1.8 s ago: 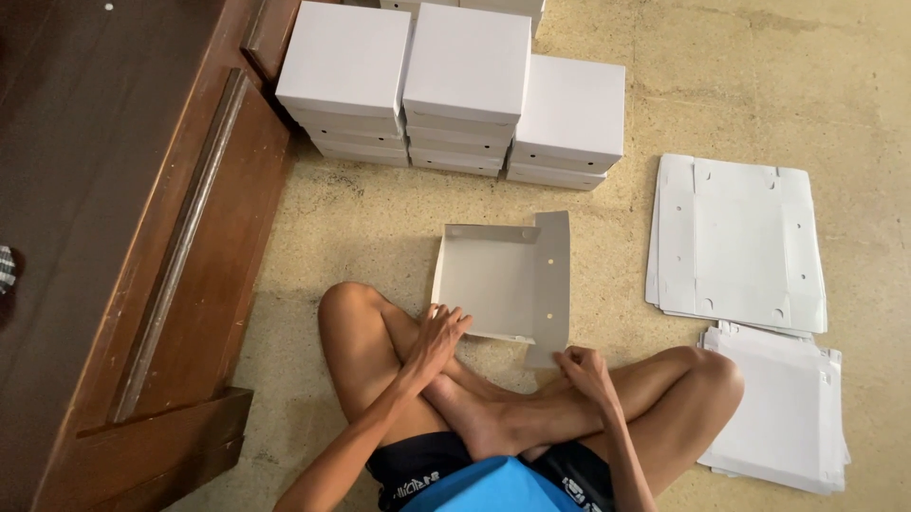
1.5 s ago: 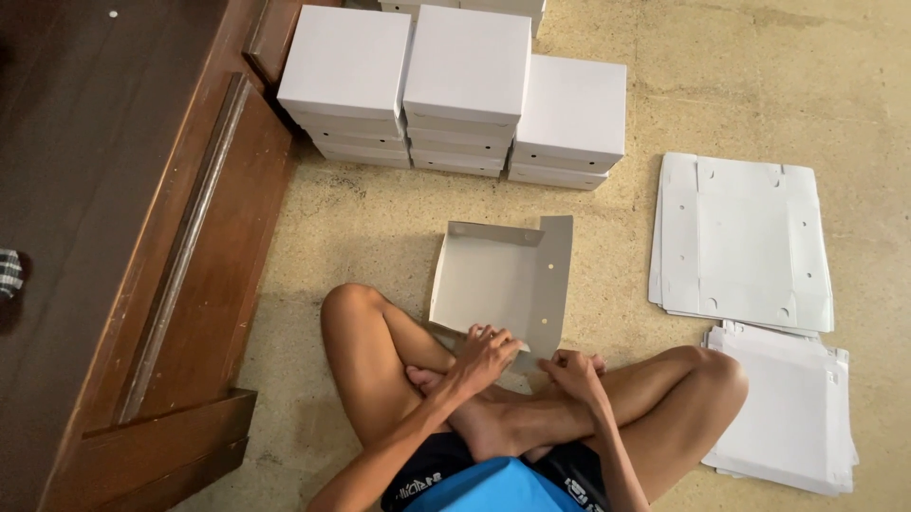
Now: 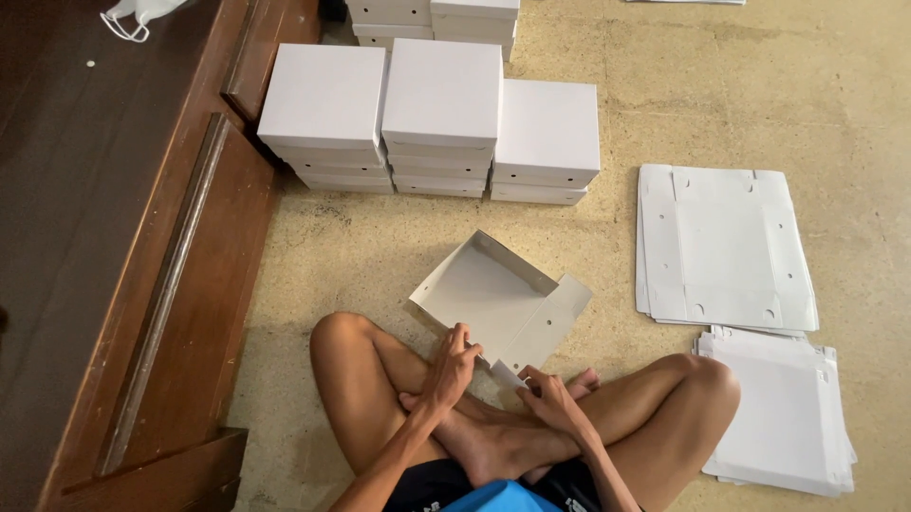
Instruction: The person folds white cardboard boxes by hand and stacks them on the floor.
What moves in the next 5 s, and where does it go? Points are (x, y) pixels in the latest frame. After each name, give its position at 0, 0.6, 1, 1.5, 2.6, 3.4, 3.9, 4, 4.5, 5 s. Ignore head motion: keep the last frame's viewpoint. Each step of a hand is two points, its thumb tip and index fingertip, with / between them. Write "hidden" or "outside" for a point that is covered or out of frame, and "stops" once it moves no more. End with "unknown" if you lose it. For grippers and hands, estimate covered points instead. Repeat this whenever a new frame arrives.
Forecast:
open white cardboard box with grey interior: (487, 299) (512, 290) (511, 288) (508, 288) (511, 283) stops
left hand: (467, 350)/(475, 354) (471, 343)/(463, 321) (467, 330)/(450, 316) (462, 334)/(450, 317) (464, 317)/(449, 306) stops
right hand: (520, 389)/(519, 387) (482, 349)/(482, 344) (467, 324)/(471, 326) (472, 328)/(473, 323) (470, 325)/(471, 310) (477, 326)/(476, 308) (475, 323)/(476, 308) (476, 323)/(477, 308) (479, 323)/(478, 307) (477, 330)/(476, 309)

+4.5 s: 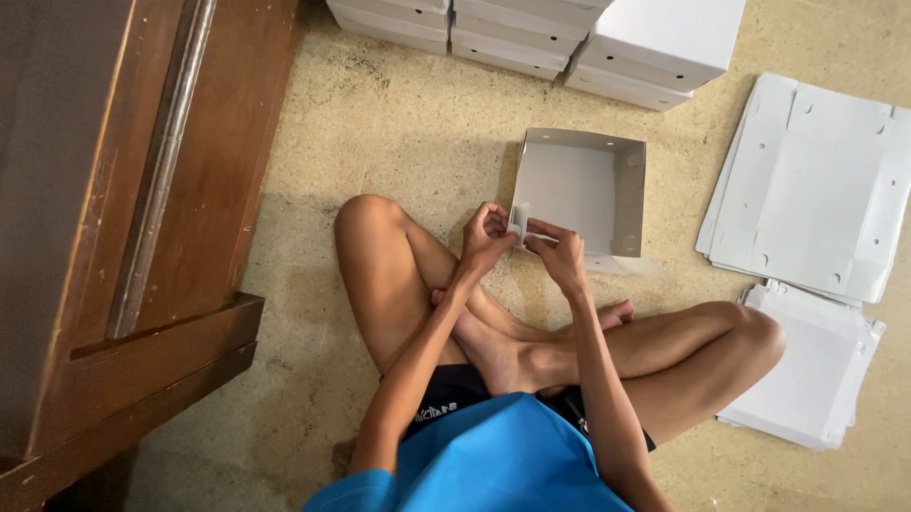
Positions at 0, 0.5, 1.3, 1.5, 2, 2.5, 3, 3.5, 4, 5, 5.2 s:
open white cardboard box with grey interior: (575, 196) (576, 196) (574, 204) (575, 205) (575, 206) (570, 209) (564, 213) (566, 215) (560, 206) stops
left hand: (516, 236)/(506, 218) (518, 235)/(505, 217) (519, 237)/(511, 235) (524, 240)/(514, 235) (519, 247)/(513, 231) (509, 243)/(502, 222) (505, 238)/(499, 220) (618, 291)/(623, 244) (630, 267)/(639, 223) (640, 242)/(632, 180) (635, 248)/(627, 179)
right hand: (527, 239)/(529, 220) (523, 246)/(525, 222) (518, 239)/(513, 243) (522, 241)/(517, 241) (556, 250)/(551, 239) (644, 260)/(650, 253) (629, 260)/(634, 258) (623, 260)/(628, 260) (630, 263)/(653, 237) (631, 264)/(656, 252) (624, 267)/(651, 256)

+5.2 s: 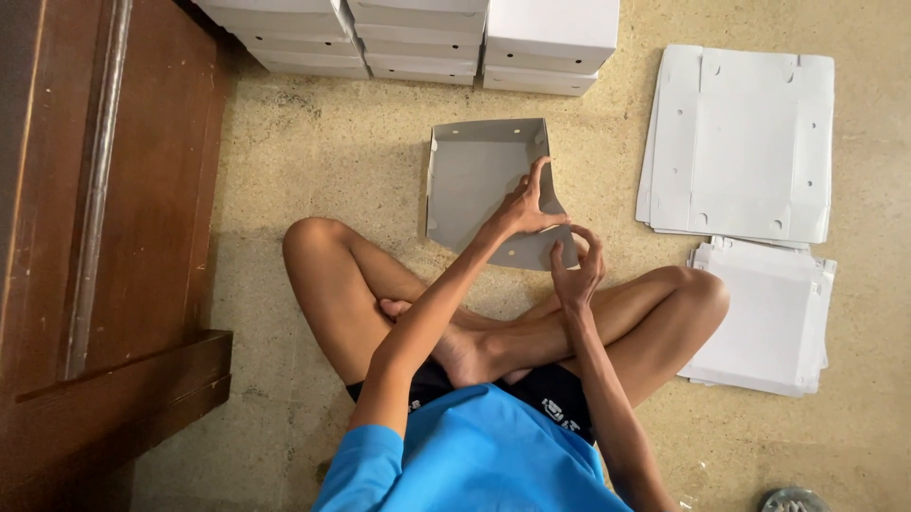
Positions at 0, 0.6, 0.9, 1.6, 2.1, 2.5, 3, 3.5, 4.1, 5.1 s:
open white cardboard box with grey interior: (488, 192) (491, 194) (492, 192) (494, 200) (474, 206) stops
left hand: (569, 222)/(550, 158) (565, 224)/(532, 196) (576, 212)/(538, 192) (543, 271)/(531, 228) (518, 278)/(517, 251) (511, 268)/(514, 245) (513, 265)/(510, 252) (515, 263)/(509, 253) (521, 267)/(516, 254) (521, 270)/(518, 255)
right hand: (558, 241)/(578, 226) (540, 251)/(554, 230) (528, 258)/(536, 243) (564, 237)/(565, 236) (518, 262)/(527, 247) (512, 265)/(522, 252) (518, 255)/(532, 245) (515, 254)/(526, 247) stops

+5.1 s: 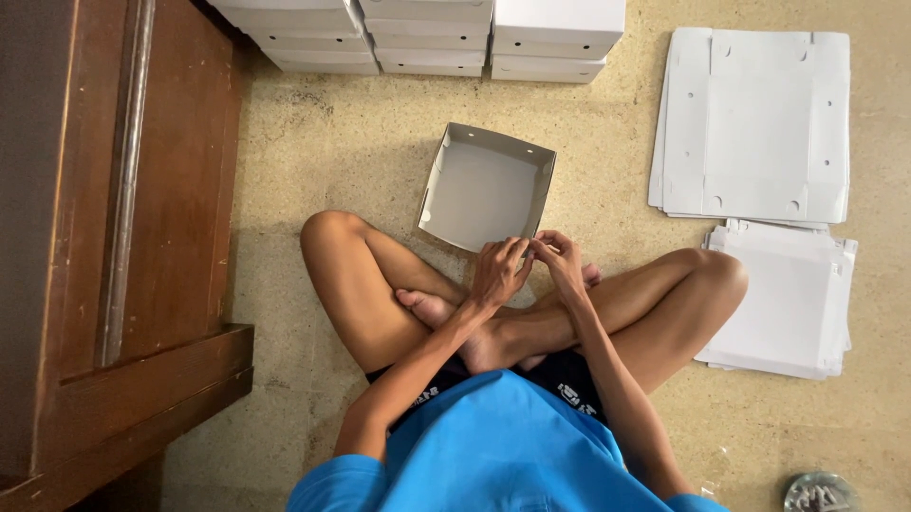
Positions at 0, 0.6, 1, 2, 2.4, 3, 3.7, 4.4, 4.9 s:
open white cardboard box with grey interior: (485, 191) (488, 195) (491, 205) (512, 224) (510, 216) (502, 227) (408, 162) (381, 158) (381, 158)
left hand: (534, 257)/(530, 242) (523, 254)/(518, 227) (444, 242)/(425, 204) (461, 229)/(426, 177) (468, 229)/(430, 180) (460, 225)/(432, 187) (360, 157)/(339, 143) (325, 145)/(293, 128) (607, 196)/(593, 166)
right hand: (531, 240)/(534, 237) (542, 242)/(548, 227) (548, 243)/(553, 224) (591, 222)/(605, 225) (593, 218)/(609, 220) (559, 223)/(566, 205) (536, 230)/(542, 208) (528, 231)/(532, 219) (599, 222)/(595, 217)

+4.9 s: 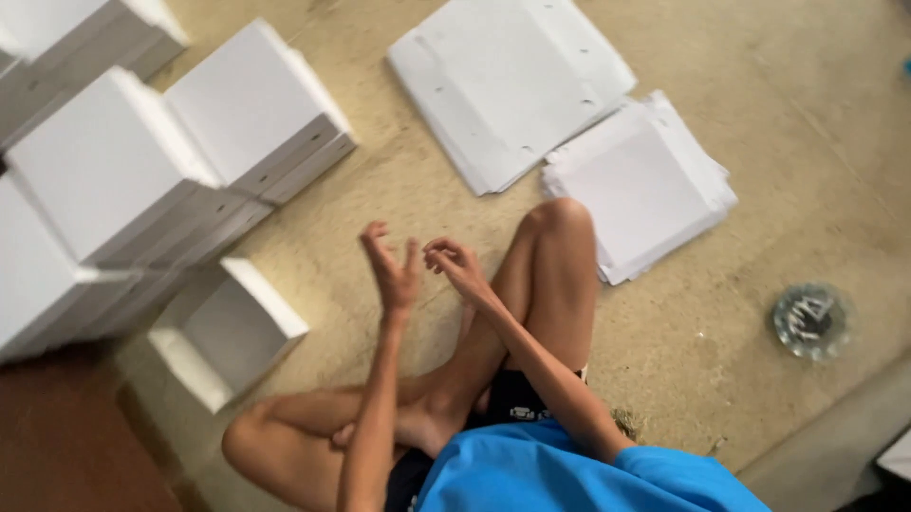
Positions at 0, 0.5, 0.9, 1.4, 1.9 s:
left hand: (411, 238)/(382, 223) (560, 211)/(538, 172) (539, 212)/(525, 168) (561, 206)/(558, 165) (556, 186)/(552, 156)
right hand: (432, 254)/(426, 251) (623, 231)/(647, 233) (613, 228)/(639, 232) (643, 232)/(672, 235) (637, 235)/(657, 237)

